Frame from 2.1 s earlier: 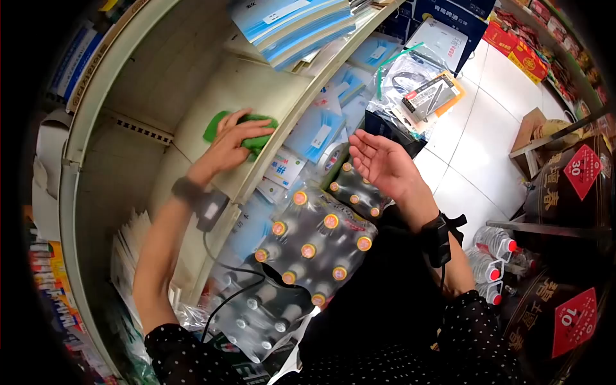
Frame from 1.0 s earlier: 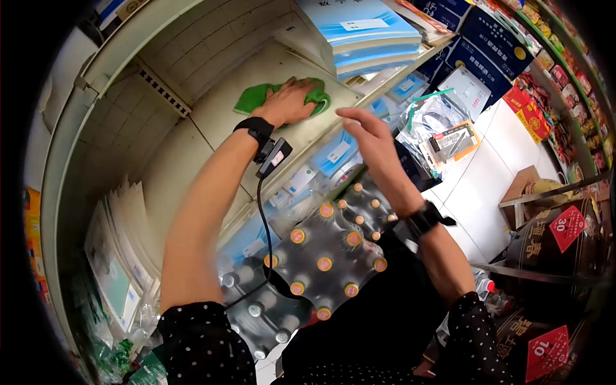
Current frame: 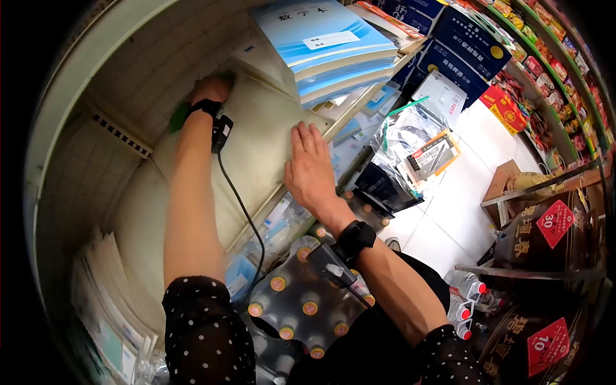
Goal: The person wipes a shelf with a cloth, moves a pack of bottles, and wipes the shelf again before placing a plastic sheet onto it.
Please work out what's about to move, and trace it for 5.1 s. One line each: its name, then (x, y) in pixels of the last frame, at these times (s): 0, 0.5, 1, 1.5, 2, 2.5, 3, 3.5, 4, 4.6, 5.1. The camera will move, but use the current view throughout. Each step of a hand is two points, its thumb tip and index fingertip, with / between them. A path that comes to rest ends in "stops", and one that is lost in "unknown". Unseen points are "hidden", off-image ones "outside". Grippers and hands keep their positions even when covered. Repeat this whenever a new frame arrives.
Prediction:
green cleaning cloth: (202, 100) (178, 155) (178, 158) (181, 126) (175, 160) (188, 232) (170, 202) (198, 187) (178, 136) (184, 171) (181, 160)
left hand: (229, 78)/(221, 78) (197, 138)/(193, 143) (202, 150)/(198, 129) (197, 103)/(193, 100) (193, 143)/(189, 134) (187, 204)/(198, 194) (131, 189)/(137, 156) (214, 191)/(198, 162) (187, 131)/(174, 124) (186, 170)/(180, 168) (185, 159)/(181, 165)

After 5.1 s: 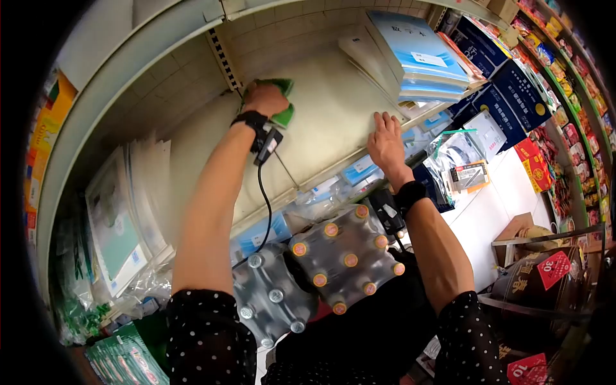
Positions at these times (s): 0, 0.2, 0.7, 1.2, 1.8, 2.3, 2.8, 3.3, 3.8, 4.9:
green cleaning cloth: (273, 102) (270, 88) (265, 110) (274, 100) (281, 85) (319, 126) (339, 78) (321, 64) (284, 88) (366, 127)
left hand: (279, 102)/(271, 107) (277, 87)/(267, 84) (268, 107)/(259, 112) (274, 102)/(276, 82) (285, 83)/(273, 70) (327, 130)/(330, 107) (349, 73)/(345, 59) (326, 59)/(322, 50) (288, 83)/(279, 80) (383, 125)/(398, 115)
right hand: (373, 133)/(378, 113) (372, 134)/(379, 114) (372, 133)/(378, 113) (373, 133)/(377, 113) (372, 134)/(376, 113) (371, 134)/(379, 113) (373, 134)/(380, 112) (374, 134)/(381, 112) (372, 134)/(379, 113) (381, 132)/(403, 114)

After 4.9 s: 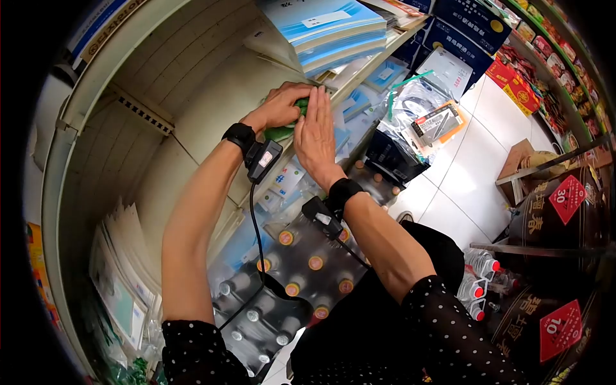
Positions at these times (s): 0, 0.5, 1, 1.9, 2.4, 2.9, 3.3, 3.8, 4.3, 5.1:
green cleaning cloth: (289, 119) (299, 112) (277, 116) (310, 105) (265, 153) (171, 183) (261, 127) (287, 123) (251, 170) (261, 96)
left hand: (306, 109)/(319, 91) (303, 102)/(324, 92) (284, 119)/(303, 116) (309, 101)/(326, 91) (272, 144)/(286, 137) (204, 190)/(211, 183) (262, 114)/(257, 93) (287, 121)/(317, 104) (246, 169)/(278, 145) (264, 87)/(272, 70)
right hand: (301, 119)/(317, 90) (312, 130)/(328, 97) (351, 161)/(348, 150) (398, 152)/(390, 145) (388, 161)/(384, 151) (391, 169)/(385, 159) (388, 167)/(384, 157) (382, 168)/(377, 159) (372, 168)/(367, 158) (368, 164)/(365, 155)

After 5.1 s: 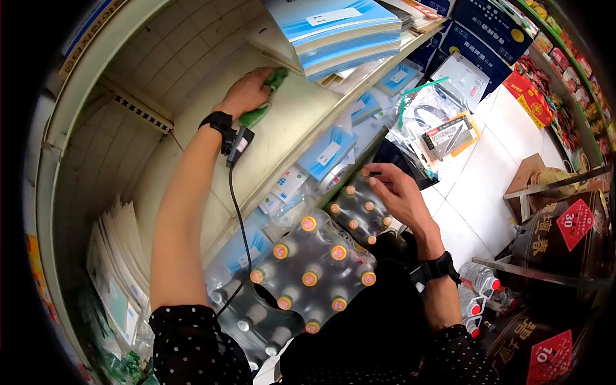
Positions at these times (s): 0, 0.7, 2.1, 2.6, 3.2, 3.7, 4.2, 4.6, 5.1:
green cleaning cloth: (263, 97) (243, 73) (199, 129) (197, 112) (197, 140) (190, 147) (203, 144) (204, 106) (198, 125)
left hand: (266, 88)/(276, 70) (251, 58)/(250, 47) (204, 125)/(195, 108) (201, 109)/(194, 103) (202, 136)/(190, 122) (194, 144)/(188, 127) (210, 143)/(207, 122) (199, 105)/(199, 110) (195, 124)/(195, 122)
right hand: (372, 181)/(370, 169) (371, 182)/(369, 170) (284, 143)/(281, 113) stops

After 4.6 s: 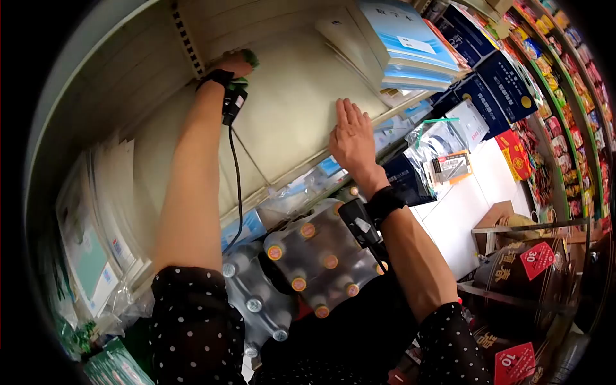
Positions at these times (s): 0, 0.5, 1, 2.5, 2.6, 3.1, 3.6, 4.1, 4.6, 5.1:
green cleaning cloth: (242, 67) (238, 83) (285, 145) (261, 164) (265, 163) (330, 107) (357, 111) (313, 134) (243, 182) (242, 213)
left hand: (237, 65)/(235, 70) (237, 81)/(234, 79) (283, 157)/(309, 135) (252, 173)/(283, 166) (258, 167)/(290, 160) (337, 97)/(352, 91) (364, 107)/(382, 104) (319, 125)/(344, 129) (250, 176)/(275, 179) (224, 171)/(258, 173)
right hand: (336, 129)/(343, 101) (337, 129)/(343, 100) (337, 127)/(348, 99) (329, 118)/(353, 96) (331, 119)/(355, 97) (341, 126)/(384, 108) (335, 131)/(359, 127) (337, 142)/(360, 128) (331, 190)/(334, 164) (306, 278)/(303, 240)

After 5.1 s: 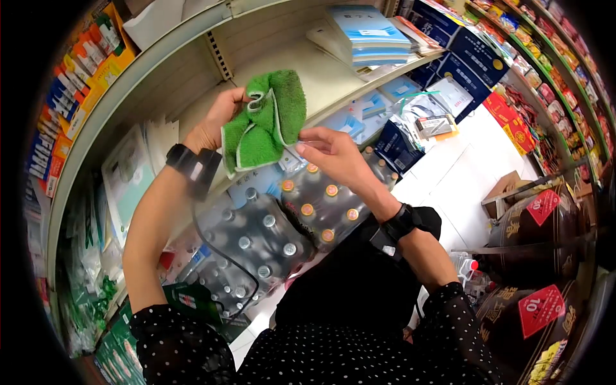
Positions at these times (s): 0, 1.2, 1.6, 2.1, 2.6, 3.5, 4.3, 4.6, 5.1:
green cleaning cloth: (264, 119) (379, 117) (345, 137) (328, 146) (324, 144) (237, 127) (338, 175) (345, 207) (357, 191)
left hand: (255, 95)/(273, 96) (323, 134)/(332, 130) (305, 101)/(308, 106) (325, 131)/(332, 129) (337, 106)/(350, 111) (191, 99)/(212, 85) (357, 193)/(359, 170) (336, 234)/(354, 217) (374, 202)/(370, 184)
right hand: (300, 149)/(300, 136) (386, 80)/(381, 79) (382, 94)/(384, 96) (376, 100)/(378, 104) (357, 136)/(344, 140) (364, 147)/(359, 139) (379, 178)/(373, 171) (397, 175)/(379, 174) (393, 176)/(376, 169)

